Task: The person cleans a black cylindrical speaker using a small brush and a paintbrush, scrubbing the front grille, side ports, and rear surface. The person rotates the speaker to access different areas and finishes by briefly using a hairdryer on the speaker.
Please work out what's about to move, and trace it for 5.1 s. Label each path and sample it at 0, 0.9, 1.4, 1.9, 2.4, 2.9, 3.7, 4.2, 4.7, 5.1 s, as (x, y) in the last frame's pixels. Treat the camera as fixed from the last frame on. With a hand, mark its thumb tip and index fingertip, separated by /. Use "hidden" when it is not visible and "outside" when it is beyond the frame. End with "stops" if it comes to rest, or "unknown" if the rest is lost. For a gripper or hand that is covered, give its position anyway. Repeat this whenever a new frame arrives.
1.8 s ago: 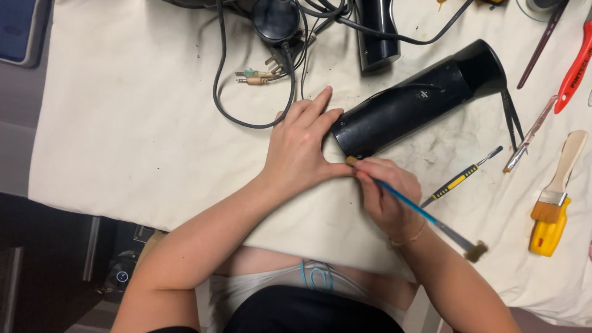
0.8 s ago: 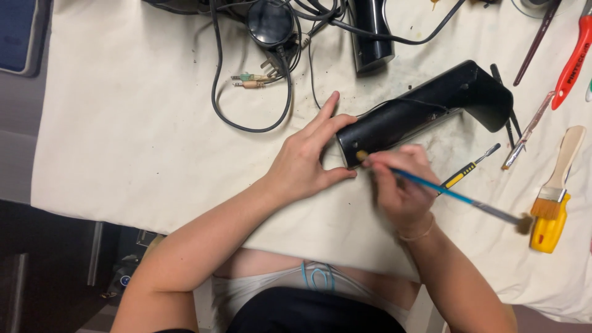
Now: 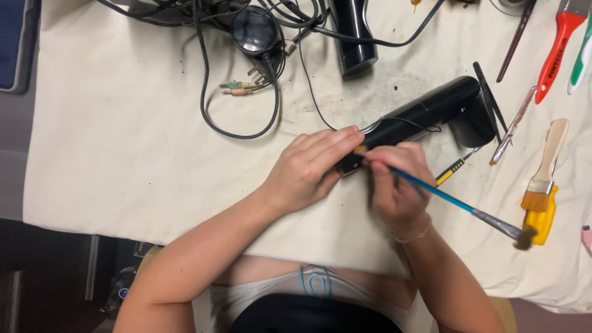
black cylindrical speaker: (412, 120) (406, 125) (404, 121) (398, 116) (393, 108) (396, 108) (399, 107) (394, 102) stops
blue double-ended paintbrush: (444, 195) (525, 155) (526, 157) (497, 159) (489, 159) (513, 151) (552, 160) (539, 142) stops
small clear pink-handled brush: (514, 124) (514, 124) (514, 124) (514, 124) (514, 124) (514, 124) (514, 124) (537, 116) (499, 149) (473, 140)
left hand: (345, 165)/(362, 137) (331, 170)/(354, 134) (339, 169)/(348, 131) (342, 172)/(342, 118) (345, 167)/(334, 110) (340, 164)/(339, 111) (339, 161)/(338, 106) (344, 168)/(334, 101) (342, 156)/(334, 102) (347, 160)/(339, 105)
right hand: (375, 158)/(367, 153) (476, 108)/(464, 101) (466, 115)/(454, 110) (451, 115)/(442, 104) (427, 123)/(416, 117) (459, 110)/(457, 102) (509, 166)/(518, 194) (522, 133)/(514, 145) (496, 127)/(475, 121) (466, 114)/(451, 114)

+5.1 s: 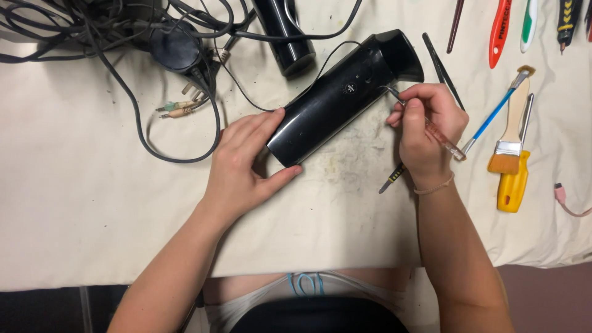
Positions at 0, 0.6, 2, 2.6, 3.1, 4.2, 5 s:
black cylindrical speaker: (340, 97) (342, 96) (343, 97) (353, 108) (358, 118) (356, 117) (335, 114)
small clear pink-handled brush: (426, 124) (451, 125) (337, 195) (331, 197) (359, 191) (477, 125) (430, 98)
left hand: (302, 167)/(281, 112) (303, 166)/(281, 112) (305, 172)/(253, 121) (302, 169)/(288, 131) (311, 176)/(301, 133) (307, 176)/(298, 135) (283, 161)/(270, 121)
right hand: (417, 96)/(403, 98) (448, 92)/(428, 95) (326, 179)/(322, 173) (323, 171)/(315, 165) (340, 168)/(334, 164) (462, 98)/(448, 98) (420, 88)/(439, 119)

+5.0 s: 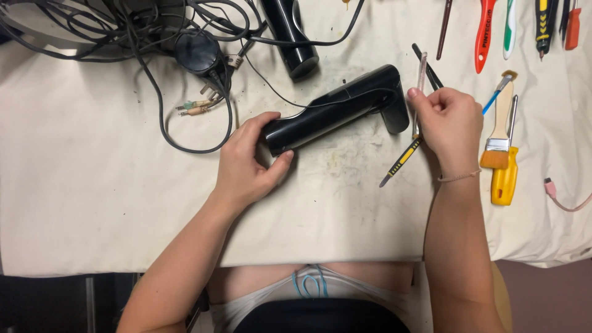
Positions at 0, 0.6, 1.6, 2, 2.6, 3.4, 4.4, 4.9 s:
black cylindrical speaker: (335, 109) (304, 101) (325, 113) (324, 110) (324, 110) (326, 112) (325, 111) (319, 116)
blue double-ended paintbrush: (487, 107) (482, 104) (383, 122) (383, 122) (363, 160) (377, 136) (379, 140) (364, 169)
small clear pink-handled brush: (419, 95) (387, 83) stops
left hand: (288, 152)/(277, 116) (295, 149)/(250, 86) (344, 172)/(361, 75) (313, 159)/(359, 73) (326, 149)/(355, 73) (330, 146)/(357, 76) (324, 146)/(354, 72) (325, 145)/(350, 82)
right hand: (413, 91)/(431, 118) (478, 100)/(484, 116) (352, 118)/(347, 124) (349, 123)/(343, 126) (340, 154)/(332, 144) (338, 145)/(342, 130) (366, 131)/(363, 138) (349, 154)/(346, 158)

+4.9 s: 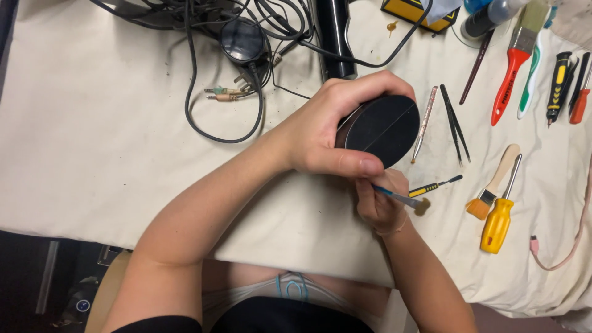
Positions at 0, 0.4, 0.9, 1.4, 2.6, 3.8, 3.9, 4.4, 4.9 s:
blue double-ended paintbrush: (381, 191) (375, 191) (360, 201) (373, 194) (568, 70) (557, 105) (569, 75) (522, 168) (474, 99)
left hand: (380, 164)/(409, 109) (384, 163)/(411, 101) (390, 165)/(408, 110) (391, 167)/(414, 108) (405, 177)/(414, 95) (397, 177)/(427, 97) (405, 180)/(423, 103) (415, 184)/(436, 96) (418, 166)/(433, 88)
right hand: (365, 173)/(360, 176) (357, 168)/(355, 167) (343, 175)/(339, 180) (354, 175)/(348, 177) (475, 67)/(439, 96) (439, 103)/(417, 123) (449, 77)/(426, 104) (434, 153)/(415, 166) (490, 83)/(464, 101)

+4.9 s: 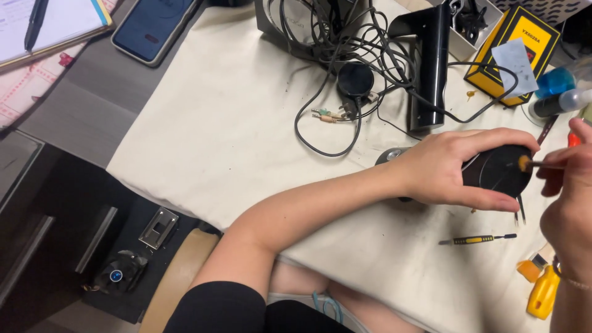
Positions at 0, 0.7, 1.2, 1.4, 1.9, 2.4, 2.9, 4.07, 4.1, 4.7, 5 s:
black cylindrical speaker: (481, 171) (480, 171) (480, 175) (480, 174) (479, 172) (476, 172) (477, 173) (512, 152) (513, 149) (461, 55) (454, 58)
blue double-ended paintbrush: (560, 166) outside outside outside outside outside outside (489, 260) (491, 262) (499, 200) (567, 239)
left hand: (513, 207)/(535, 149) (502, 206)/(529, 146) (501, 220)/(533, 150) (500, 229)/(529, 152) (495, 208)/(528, 149) (499, 205)/(529, 146) (496, 205)/(528, 145) (515, 114)/(502, 133) (515, 108)/(508, 130) (471, 111)/(528, 117) (468, 103)/(528, 117)
right hand: (579, 155)/(546, 166) (591, 150)/(553, 157) (570, 153)/(541, 162) (559, 189)/(529, 196) (578, 155)/(540, 170) (548, 158)/(515, 178) (577, 134)/(549, 153) (488, 209)/(522, 231) (492, 206)/(525, 228) (503, 151)/(531, 153) (548, 184)/(527, 147)

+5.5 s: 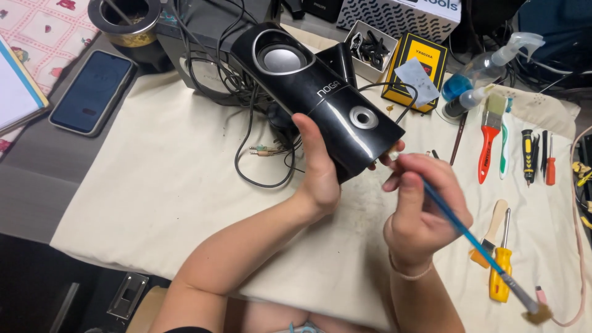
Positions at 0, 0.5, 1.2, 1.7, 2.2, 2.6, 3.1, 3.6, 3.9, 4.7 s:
black cylindrical speaker: (319, 99) (325, 101) (337, 110) (336, 132) (329, 138) (324, 136) stops
blue double-ended paintbrush: (460, 228) (504, 226) (519, 224) (478, 250) (461, 248) (446, 241) (449, 231) (448, 229) (445, 237) (465, 204)
left hand: (295, 121)/(373, 130) (290, 130)/(343, 87) (300, 127)/(386, 134) (294, 133)/(389, 135) (279, 136)/(377, 149) (277, 132)/(376, 141) (275, 133)/(377, 139) (271, 132)/(371, 134) (269, 129)/(365, 122) (269, 128)/(361, 119)
right hand: (412, 170)/(405, 160) (438, 189)/(417, 180) (469, 178)/(448, 167) (410, 194)/(392, 187) (374, 192)/(358, 195) (371, 186)/(356, 180) (361, 193)/(346, 193) (361, 190)/(348, 195) (364, 179)/(355, 172) (382, 173)/(368, 177)

